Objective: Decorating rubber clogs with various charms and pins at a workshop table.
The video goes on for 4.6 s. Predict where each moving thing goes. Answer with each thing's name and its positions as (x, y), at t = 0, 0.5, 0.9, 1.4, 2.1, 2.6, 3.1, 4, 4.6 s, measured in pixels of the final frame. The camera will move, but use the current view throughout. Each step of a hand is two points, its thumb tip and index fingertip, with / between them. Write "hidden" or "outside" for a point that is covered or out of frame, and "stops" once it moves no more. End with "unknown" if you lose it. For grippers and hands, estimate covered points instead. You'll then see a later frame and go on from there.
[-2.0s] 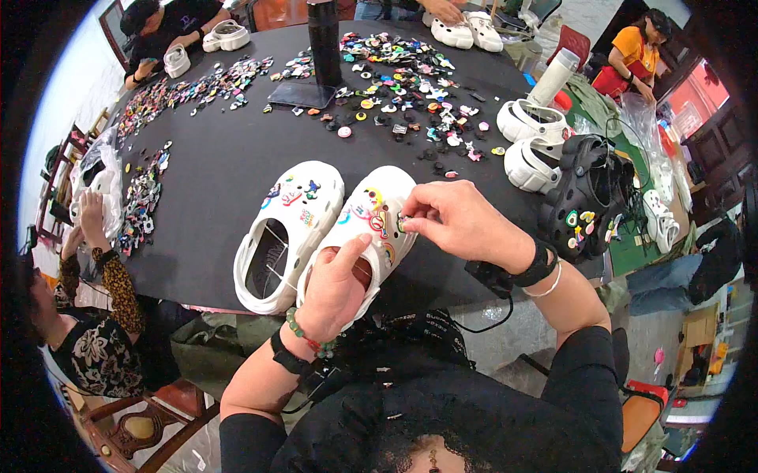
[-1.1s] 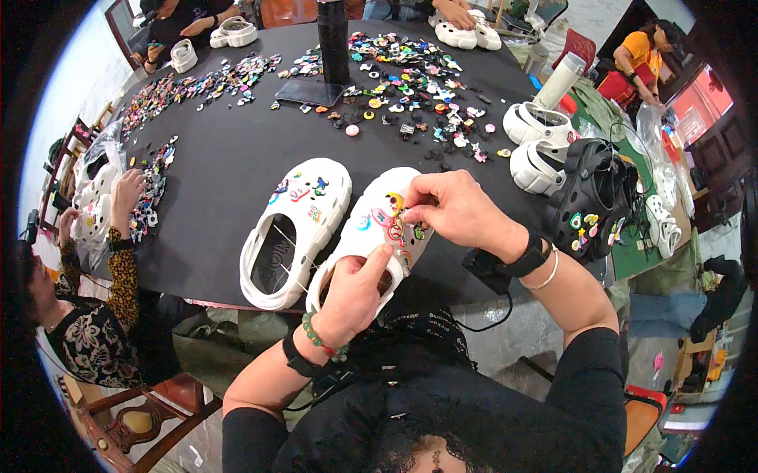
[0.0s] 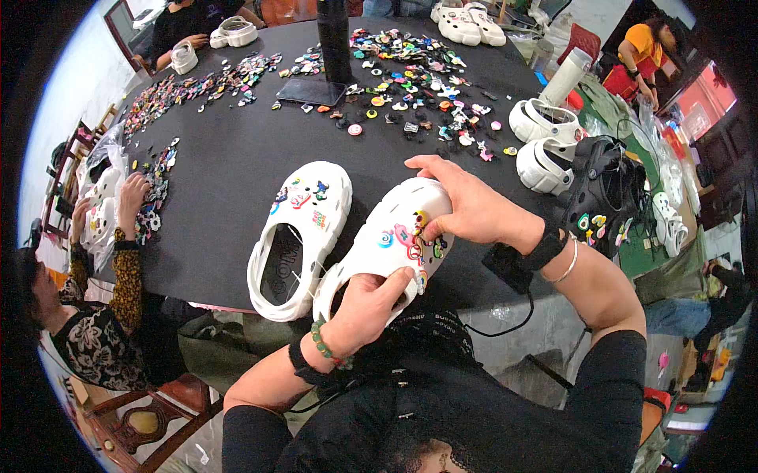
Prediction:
white clog with charms: (388, 248) (386, 246) (385, 267) (388, 275) stops
white clog with charms: (298, 239) (298, 239) (298, 239) (298, 239) (298, 239) (298, 239) (298, 239) (305, 222) (308, 224)
small colorful shoe charm: hidden hidden hidden hidden hidden hidden (455, 128) (373, 174) (339, 194)
left hand: (408, 270)/(413, 252) (400, 233)/(411, 230) (357, 263)/(377, 263) (358, 339)/(356, 298) (276, 284)/(279, 269) (262, 252)/(261, 224) (271, 255)/(275, 233) (312, 208)/(320, 197) (318, 214)/(325, 203)
right hand: (427, 236)/(410, 167) (420, 221)/(411, 180) (416, 244)/(416, 214) (432, 207)/(434, 206) (478, 142)/(487, 133) (485, 128)/(490, 132) (464, 122)/(452, 124) (375, 169)/(371, 170) (341, 191)/(346, 189)

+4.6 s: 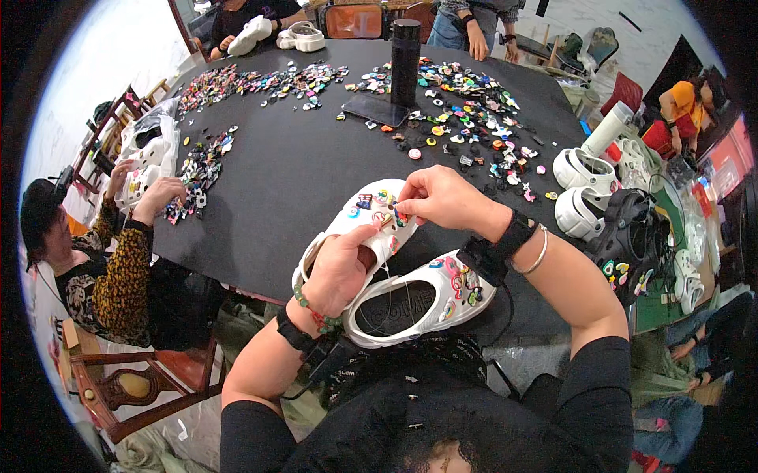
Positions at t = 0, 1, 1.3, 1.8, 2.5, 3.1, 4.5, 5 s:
white clog with charms: (426, 299) (426, 299) (426, 299) (426, 299) (410, 309) (414, 289) (434, 310) (442, 284)
white clog with charms: (361, 233) (349, 227) (351, 223) (365, 221) (364, 215) (438, 206) (442, 224) (430, 231)
left hand: (375, 224)/(382, 216) (386, 230)/(384, 213) (384, 229)/(381, 206) (381, 213)/(390, 207) (363, 247)/(358, 221) (365, 242)/(370, 227) (390, 277)/(383, 260) (391, 279)/(381, 265)
right hand: (400, 208)/(404, 206) (405, 207)/(407, 177) (397, 207)/(404, 147) (425, 210)/(418, 176) (425, 277)/(426, 263) (400, 247)/(403, 234) (432, 270)/(427, 247) (638, 283)/(648, 237)

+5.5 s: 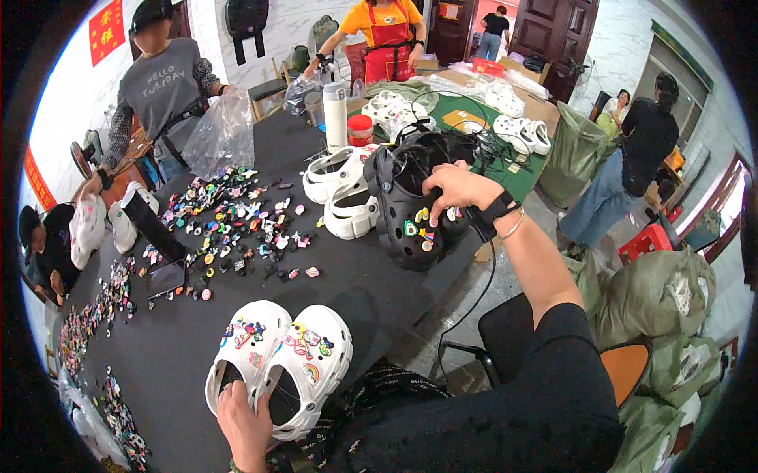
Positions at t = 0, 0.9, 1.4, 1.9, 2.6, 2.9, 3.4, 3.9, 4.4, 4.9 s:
white clog with charms: (304, 369) (305, 368) (307, 367) (304, 369) (294, 402) (306, 415) (315, 411) (315, 410) (349, 330) (485, 94)
white clog with charms: (246, 350) (247, 353) (247, 351) (247, 356) (243, 358) (259, 349) (266, 348) (268, 347) (279, 272) (457, 88)
pair of black clogs with charms: (417, 199) (491, 51) (445, 86) (445, 86) (445, 86) (445, 86) (445, 86) (445, 86) (445, 86) hidden
left hand: (263, 400)/(246, 399) (258, 400)/(243, 390) (261, 398)/(247, 392) (264, 403)/(248, 398) (269, 402)/(259, 393) (269, 407)/(266, 391) (267, 402)/(265, 387) (267, 405)/(261, 390) (201, 403)/(200, 392) (231, 401)/(230, 392)
right hand: (438, 227)/(432, 198) (500, 43)/(521, 35) (437, 177)/(433, 172) (337, 307)/(329, 296) (279, 374)/(257, 365) (324, 413)/(279, 403) (308, 395)/(299, 390) (319, 391)/(306, 384) (394, 291)/(366, 259) (482, 87)/(487, 68)

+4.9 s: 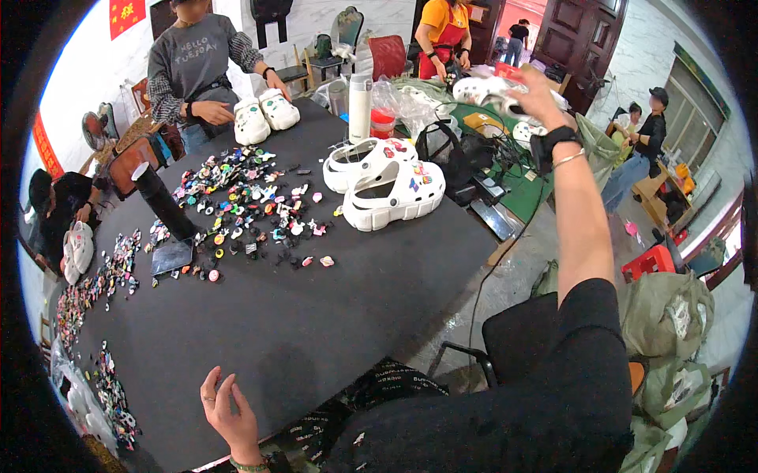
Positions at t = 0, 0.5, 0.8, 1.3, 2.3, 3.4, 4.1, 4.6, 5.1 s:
white clog with charms: (507, 99) (468, 110) stops
white clog with charms: (480, 91) (447, 96) stops
left hand: (231, 389)/(230, 379) (242, 384)/(233, 373) (247, 381)/(237, 368) (249, 382)/(239, 369) (252, 376)/(243, 367) outside (299, 431)/(290, 423) (301, 466)/(289, 461) (296, 458)/(283, 452)
right hand: (505, 92)/(511, 75) (441, 181)/(441, 173) (406, 216)/(406, 207) (349, 268)/(344, 250) (326, 369)/(294, 350) (319, 383)/(301, 358) stops

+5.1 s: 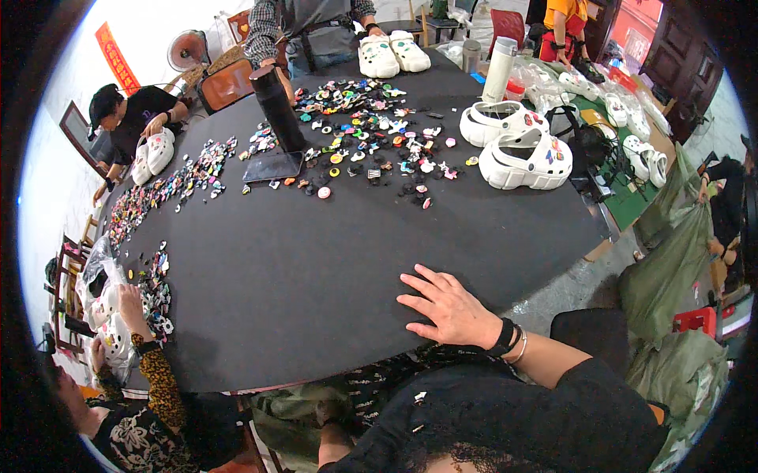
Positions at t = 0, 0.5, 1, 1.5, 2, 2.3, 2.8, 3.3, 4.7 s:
pair of teal clogs with charms: hidden hidden outside outside (177, 443) (136, 337) (258, 291) (262, 290) (295, 287)
clear plastic slipper bag: hidden hidden hidden outside (182, 427) (146, 323) (258, 279) (263, 284) (302, 278)
left hand: (327, 398)/(316, 388) (332, 428)/(316, 420) outside/(264, 470) outside unknown

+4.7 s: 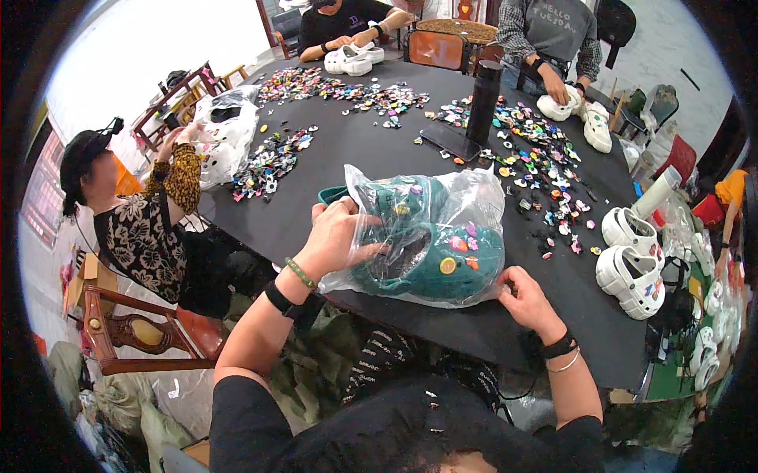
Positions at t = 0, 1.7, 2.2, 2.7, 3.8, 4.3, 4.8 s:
pair of teal clogs with charms: (415, 239) (406, 278) (424, 282) (424, 280) (398, 257) (401, 260) (429, 264)
clear plastic slipper bag: (424, 236) (467, 291) (498, 298) (506, 301) (543, 318) (518, 313) (547, 313)
left hand: (380, 252)/(379, 226) (370, 276)/(359, 264) (378, 284)/(372, 275) (392, 292)/(390, 284) (371, 268)/(364, 258) (374, 268)/(364, 256) (393, 268)/(384, 256)
right hand: (502, 290)/(503, 282) (539, 299)/(540, 271) (598, 297)/(601, 294) (581, 329)/(590, 317) (619, 313)/(627, 309) (521, 376)/(554, 312) (565, 341)/(581, 309)

